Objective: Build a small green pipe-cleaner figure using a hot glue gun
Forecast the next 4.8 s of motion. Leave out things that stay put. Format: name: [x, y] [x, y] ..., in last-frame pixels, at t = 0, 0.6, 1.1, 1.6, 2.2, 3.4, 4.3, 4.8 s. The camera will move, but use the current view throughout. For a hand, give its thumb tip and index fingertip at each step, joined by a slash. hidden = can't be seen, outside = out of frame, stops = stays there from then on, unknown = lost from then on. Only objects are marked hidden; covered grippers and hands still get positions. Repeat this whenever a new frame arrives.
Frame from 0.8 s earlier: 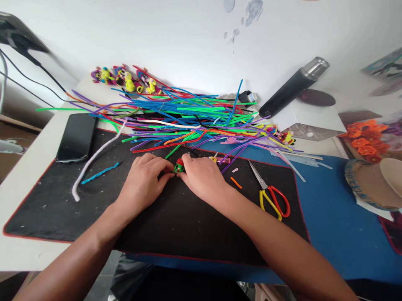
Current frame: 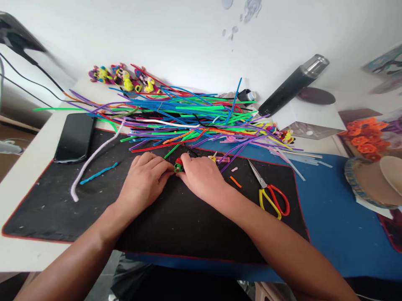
left hand: [171, 168]/[172, 173] [171, 169]/[173, 172] [171, 169]/[172, 172] [171, 169]/[172, 172] [173, 170]/[173, 170] [155, 156]/[157, 157] [151, 150]/[152, 156] [150, 150]/[151, 157]
right hand: [180, 172]/[185, 165] [180, 171]/[185, 165] [180, 171]/[185, 165] [179, 172]/[185, 165] [179, 172]/[185, 165] [185, 171]/[184, 164] [196, 206]/[192, 207] [196, 205]/[192, 206]

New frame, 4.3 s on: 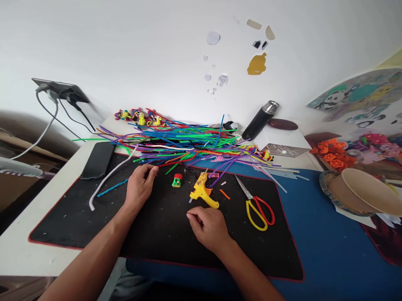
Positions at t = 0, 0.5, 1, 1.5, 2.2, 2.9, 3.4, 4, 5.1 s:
left hand: [155, 167]/[156, 173] [155, 167]/[155, 174] [161, 201]/[156, 204] [170, 192]/[169, 194] [172, 194]/[171, 197] [178, 203]/[178, 207] [184, 207]/[182, 210] [183, 207]/[186, 207] [183, 212]/[183, 215]

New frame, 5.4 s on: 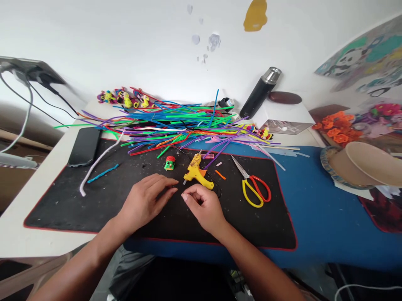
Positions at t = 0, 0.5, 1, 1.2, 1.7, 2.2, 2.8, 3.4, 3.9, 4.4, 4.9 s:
yellow hot glue gun: [195, 171] [196, 167] [188, 169] [185, 172] [182, 178] [177, 178] [175, 174] [145, 159] [159, 135] [167, 141] [177, 150]
left hand: [175, 189]/[178, 185] [195, 186]/[206, 180] [193, 187]/[199, 187] [183, 190]/[199, 185] [179, 197]/[192, 189] [186, 197]/[185, 189] [173, 193]/[165, 177] [167, 177]/[167, 168] [171, 150]/[169, 155] [166, 145]/[177, 154] [175, 155]/[183, 163]
right hand: [184, 195]/[184, 200] [215, 182]/[216, 189] [222, 181]/[221, 187] [223, 182]/[222, 188] [219, 186]/[219, 192] [218, 186]/[218, 192] [217, 186]/[216, 192] [207, 181]/[206, 186] [195, 156]/[193, 163] [204, 148]/[201, 154] [211, 147]/[208, 152]

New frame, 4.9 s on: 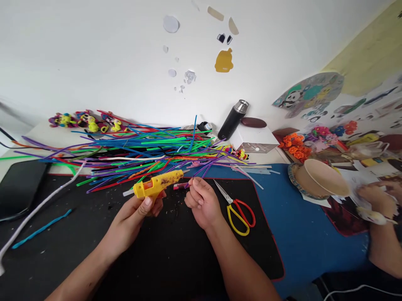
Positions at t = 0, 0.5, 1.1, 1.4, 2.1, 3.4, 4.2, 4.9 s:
yellow hot glue gun: [155, 186] [159, 187] [160, 188] [160, 188] [160, 188] [152, 185] [157, 198] [179, 212]
left hand: [152, 195]/[163, 200] [155, 197]/[161, 205] [157, 198]/[162, 207] [158, 197]/[162, 209] [158, 198]/[161, 210] [150, 195]/[157, 204] [148, 214]/[152, 199] [177, 233]/[179, 214]
right hand: [193, 180]/[190, 185] [195, 179]/[191, 184] [194, 179]/[191, 185] [194, 179]/[191, 185] [194, 179]/[191, 185] [191, 181]/[187, 187] [201, 188]/[197, 194] [194, 226]/[192, 232]

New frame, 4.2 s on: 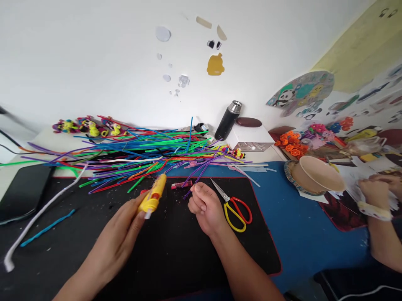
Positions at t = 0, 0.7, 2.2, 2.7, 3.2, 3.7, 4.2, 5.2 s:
small green pipe-cleaner figure with red top: hidden [144, 199] [150, 213] [152, 215] [151, 217] [151, 218] stops
yellow hot glue gun: [153, 196] [175, 211] [163, 228] stops
left hand: [146, 211]/[150, 197] [174, 230]/[176, 212] [154, 218]/[157, 200] [155, 219]/[159, 201] [153, 219]/[159, 202] [154, 220]/[159, 204] [154, 223]/[160, 205] [152, 225]/[159, 208]
right hand: [194, 185]/[192, 192] [188, 221]/[187, 228] [161, 218]/[163, 224] [162, 220]/[164, 226] [162, 222]/[164, 227] [162, 223]/[165, 228] [161, 224]/[164, 229] [161, 226]/[164, 232]

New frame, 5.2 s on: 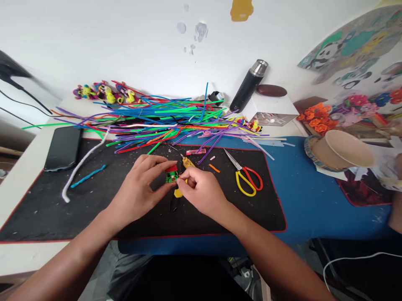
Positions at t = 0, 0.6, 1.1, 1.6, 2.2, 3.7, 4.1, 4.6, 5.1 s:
small green pipe-cleaner figure with red top: [171, 175] [171, 175] [170, 174] [169, 173] [171, 175] [179, 162] [187, 142] [196, 139] [194, 139]
left hand: [172, 178]/[177, 165] [173, 179]/[177, 165] [172, 179]/[176, 165] [173, 178]/[174, 164] [173, 180]/[176, 166] [182, 170]/[183, 153] [188, 147]/[192, 133] [196, 144]/[202, 129] [195, 146]/[200, 130]
right hand: [179, 182]/[181, 186] [178, 182]/[181, 187] [178, 181]/[179, 183] [181, 179]/[182, 182] [179, 180]/[179, 179] [190, 160]/[188, 164] [198, 133]/[196, 148] [201, 129]/[201, 142] [204, 131]/[202, 145]

